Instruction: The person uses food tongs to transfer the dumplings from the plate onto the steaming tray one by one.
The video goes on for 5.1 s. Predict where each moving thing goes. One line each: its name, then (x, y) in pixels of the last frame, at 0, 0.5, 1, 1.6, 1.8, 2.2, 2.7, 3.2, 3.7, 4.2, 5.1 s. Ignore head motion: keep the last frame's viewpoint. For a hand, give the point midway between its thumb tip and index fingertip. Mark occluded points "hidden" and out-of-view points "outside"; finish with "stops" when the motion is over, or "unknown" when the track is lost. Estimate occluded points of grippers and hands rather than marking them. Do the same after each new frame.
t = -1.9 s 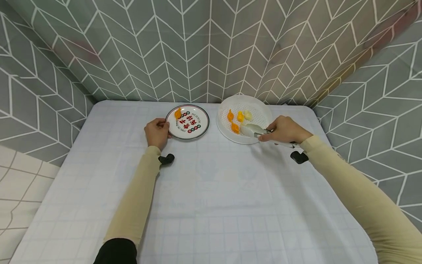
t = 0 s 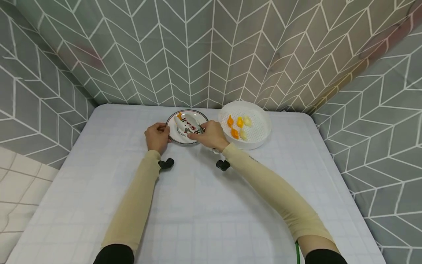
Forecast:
metal food tongs with white tips: (195, 132) (194, 130) (194, 130) (212, 125) (223, 123) (267, 123) (273, 135) (270, 136) (268, 136) (275, 134) (224, 112)
orange dumpling: (180, 117) (179, 117) (181, 117) (198, 112) (208, 110) (251, 108) (257, 124) (253, 127) (250, 129) stops
right hand: (191, 136) (188, 135) (189, 132) (208, 127) (220, 124) (265, 124) (272, 138) (269, 139) (267, 140) (272, 137) (222, 112)

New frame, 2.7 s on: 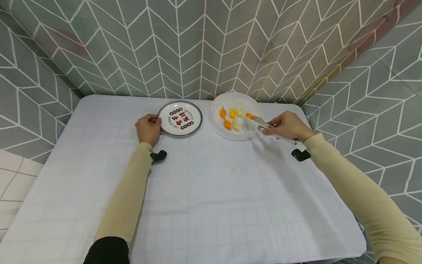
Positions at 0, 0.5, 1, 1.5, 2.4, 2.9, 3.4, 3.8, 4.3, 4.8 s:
metal food tongs with white tips: (266, 127) (262, 128) (261, 127) (268, 126) (217, 104) (195, 110) (186, 121) (184, 124) (186, 125) (191, 125)
orange dumpling: (250, 116) (246, 119) (243, 121) stops
left hand: (157, 117) (157, 117) (156, 117) (157, 117) (156, 117) (156, 117) (156, 117) (157, 117) (155, 116) (148, 118)
right hand: (265, 130) (262, 131) (259, 131) (265, 128) (215, 104) (192, 109) (187, 119) (185, 122) (188, 125) (211, 120)

